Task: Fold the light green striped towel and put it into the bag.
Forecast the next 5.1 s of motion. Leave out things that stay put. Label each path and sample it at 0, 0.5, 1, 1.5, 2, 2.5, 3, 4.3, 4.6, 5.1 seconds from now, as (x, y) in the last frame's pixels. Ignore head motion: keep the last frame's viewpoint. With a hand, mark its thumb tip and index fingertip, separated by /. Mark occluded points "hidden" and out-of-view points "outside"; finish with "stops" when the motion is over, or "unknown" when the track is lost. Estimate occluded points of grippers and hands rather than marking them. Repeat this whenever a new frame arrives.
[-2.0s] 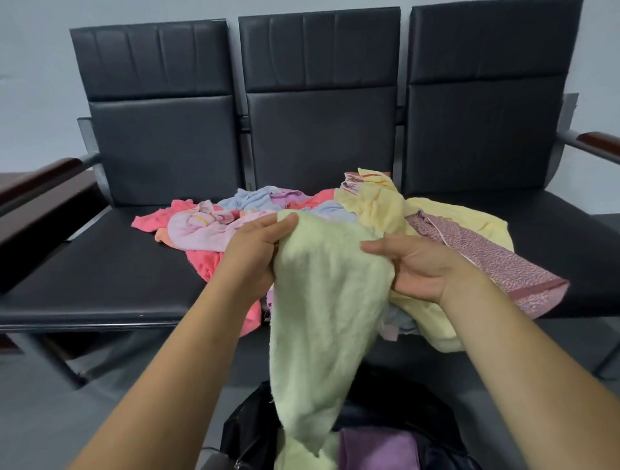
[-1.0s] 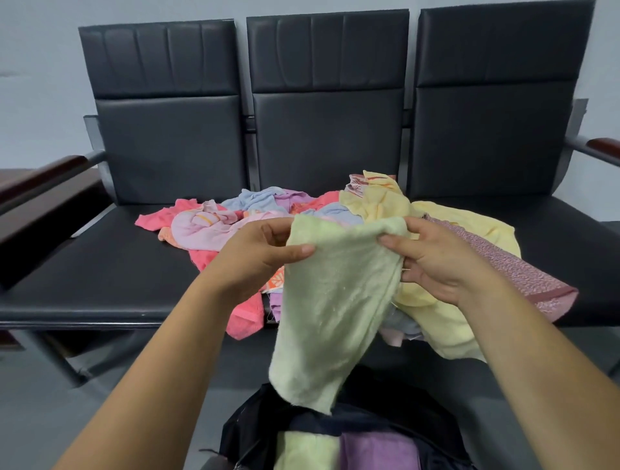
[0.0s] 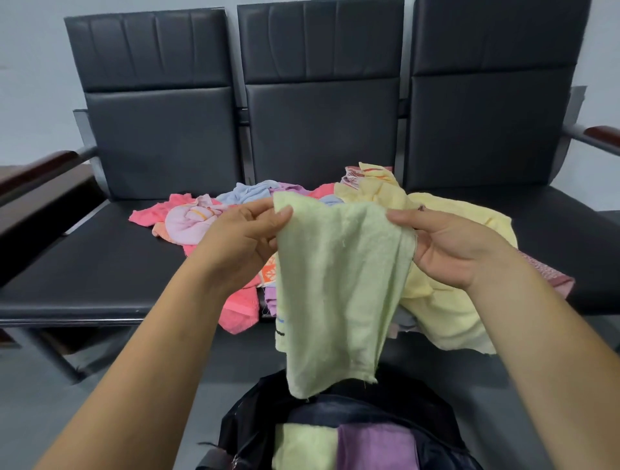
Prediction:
light green striped towel: (335, 286) (348, 266) (343, 269) (350, 254) (341, 295) (350, 303) (343, 277) (338, 305) (325, 348) outside
left hand: (287, 209)/(303, 207) (279, 192)/(298, 202) (291, 196)/(291, 192) (288, 189)/(290, 156) (292, 224)/(304, 210) (308, 252)/(312, 249) (305, 223)/(306, 211) (288, 245)/(282, 248) (290, 322)/(292, 320) (298, 459)/(294, 464)
right hand: (388, 214)/(367, 207) (390, 197)/(381, 188) (392, 203)/(395, 194) (407, 184)/(401, 172) (371, 238)/(363, 213) (365, 256)/(360, 241) (377, 229)/(374, 207) (367, 246)/(365, 238) (352, 323)/(354, 318) (355, 460)/(363, 450)

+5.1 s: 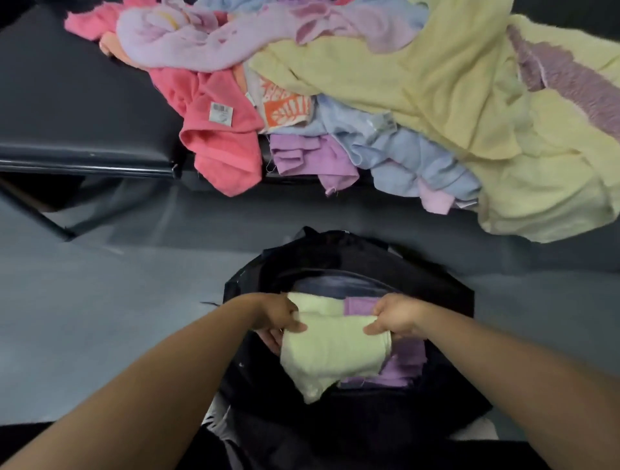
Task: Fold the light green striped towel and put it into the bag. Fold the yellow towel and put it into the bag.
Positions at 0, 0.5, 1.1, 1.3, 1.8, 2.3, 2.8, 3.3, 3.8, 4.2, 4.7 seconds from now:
light green striped towel: (332, 349) (312, 326) (313, 330) stops
yellow towel with red and orange stripes: (463, 68) (463, 68) (463, 68) (463, 68) (463, 68) outside (474, 27) (494, 16) (452, 64) (406, 91) (382, 189)
left hand: (305, 328)/(300, 331) (289, 308)/(273, 299) (289, 323)/(282, 324) (304, 251)/(304, 259) (289, 55)/(296, 41) (326, 70)/(327, 65) (428, 52)/(460, 35) outside (246, 118)/(204, 155) (197, 149)/(250, 169) outside/(137, 55)
right hand: (364, 332)/(374, 324) (324, 309)/(351, 306) (346, 315)/(346, 317) (343, 265)/(347, 272) (401, 101)/(434, 53) outside outside (473, 49)/(473, 27) (396, 190)/(408, 202) (475, 164)/(437, 163) outside

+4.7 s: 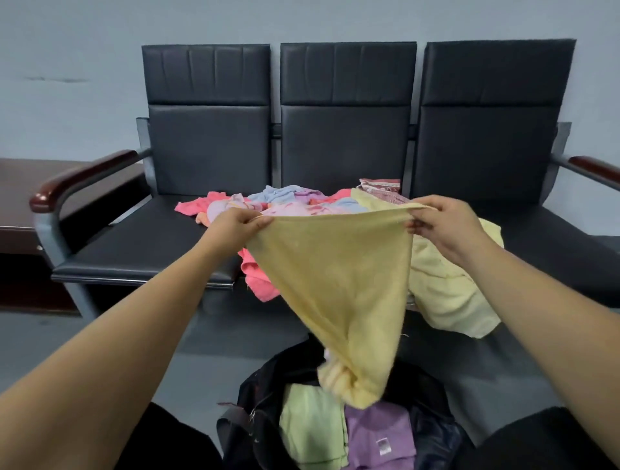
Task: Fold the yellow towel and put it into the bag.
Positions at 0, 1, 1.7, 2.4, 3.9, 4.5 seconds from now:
yellow towel with red and orange stripes: (347, 286) (349, 288) (341, 283) (354, 263) (351, 286) (353, 271)
left hand: (269, 217)/(255, 237) (323, 212)/(333, 211) (315, 257)/(305, 257) (321, 191)/(322, 195) (336, 220)/(345, 222) (340, 245)/(342, 244)
right hand: (410, 212)/(407, 209) (387, 193)/(385, 189) (361, 223)/(366, 230) (391, 215)/(387, 211) (387, 221)/(379, 221) (362, 230)/(355, 232)

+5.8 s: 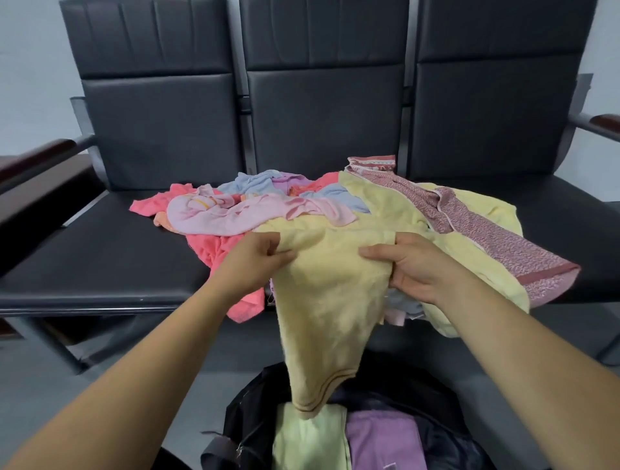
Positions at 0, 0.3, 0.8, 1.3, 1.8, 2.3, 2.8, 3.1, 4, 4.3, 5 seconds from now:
yellow towel with red and orange stripes: (327, 305) (344, 302) (332, 296) (338, 285) (342, 283) (337, 289) (351, 246) (342, 315) (350, 297) (346, 292) (347, 292)
left hand: (294, 252)/(281, 263) (298, 241)/(300, 255) (294, 232)/(295, 243) (283, 220)/(293, 218) (280, 218)/(283, 222) (287, 221)/(288, 218) (310, 237)/(288, 169) (310, 249)/(311, 240) (300, 234)/(312, 226) (300, 258)/(310, 250) (308, 267)/(305, 242)
right hand: (359, 254)/(353, 248) (365, 237)/(356, 235) (368, 235)/(363, 230) (376, 221)/(378, 218) (380, 214)/(384, 213) (382, 223)/(386, 219) (362, 235)/(386, 173) (366, 253)/(372, 206) (381, 220)/(372, 216) (368, 255)/(364, 243) (374, 270)/(366, 237)

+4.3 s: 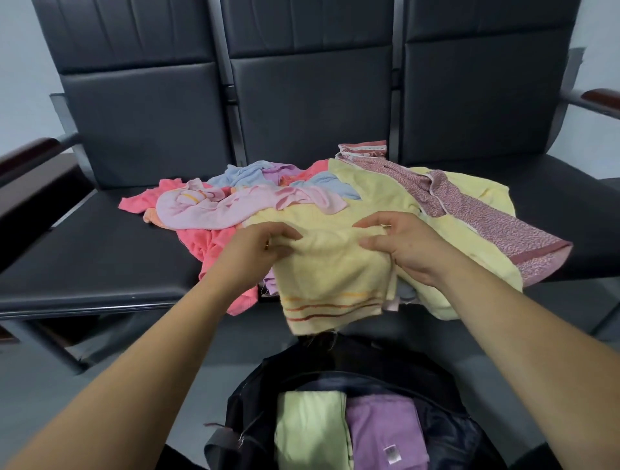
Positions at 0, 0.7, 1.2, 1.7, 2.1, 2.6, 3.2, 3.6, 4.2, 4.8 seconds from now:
yellow towel with red and orange stripes: (334, 279) (336, 279) (344, 267) (374, 362) (394, 433) (387, 428) (392, 434) stops
plain pale yellow towel: (407, 228) (407, 228) (407, 228) (407, 228) (407, 228) (407, 228) (407, 228) (407, 228) (378, 235) (314, 331)
left hand: (289, 247)/(299, 239) (298, 256)/(294, 231) (288, 216)/(289, 234) (342, 305)/(339, 320) (367, 383)/(361, 403) (362, 413)/(354, 415) (356, 311)/(351, 321) (310, 241)/(301, 224) (294, 201)/(294, 197) (324, 260)/(315, 260)
right hand: (358, 242)/(354, 229) (365, 256)/(355, 223) (377, 220)/(372, 218) (404, 339)/(404, 344) (411, 398)/(418, 403) (404, 411)/(419, 409) (377, 312)/(380, 318) (362, 242)/(374, 222) (354, 190)/(363, 191) (328, 256)/(338, 255)

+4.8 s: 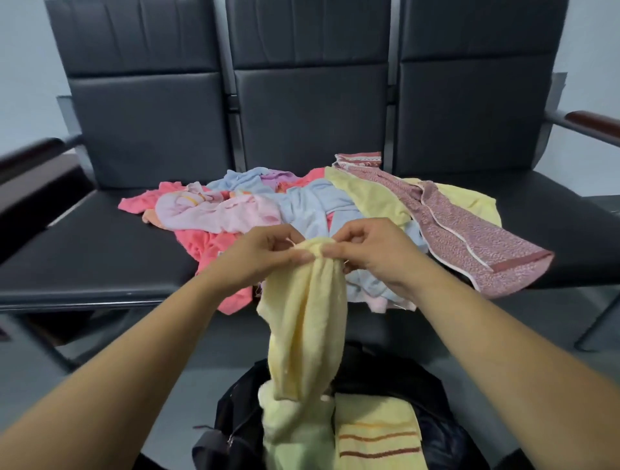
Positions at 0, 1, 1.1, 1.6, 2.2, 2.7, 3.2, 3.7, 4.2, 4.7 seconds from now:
plain pale yellow towel: (305, 325) (330, 313) (336, 318) (320, 324) (321, 322) (318, 330) (319, 347) (327, 329) (323, 328) (320, 245)
left hand: (316, 257)/(308, 257) (312, 251)/(314, 235) (309, 245)/(308, 232) (305, 257)/(308, 246) (265, 245)/(260, 253) (263, 273)/(260, 272) (301, 270)/(301, 273) (291, 312)/(277, 313) (281, 234)/(283, 247) (241, 64)/(260, 90)
right hand: (321, 254)/(330, 252) (328, 249)/(329, 260) (322, 253)/(331, 250) (328, 255)/(332, 264) (376, 265)/(378, 268) (391, 245)/(391, 240) (305, 290)/(323, 288) (340, 252)/(346, 261) (364, 244)/(381, 247) (382, 80)/(386, 92)

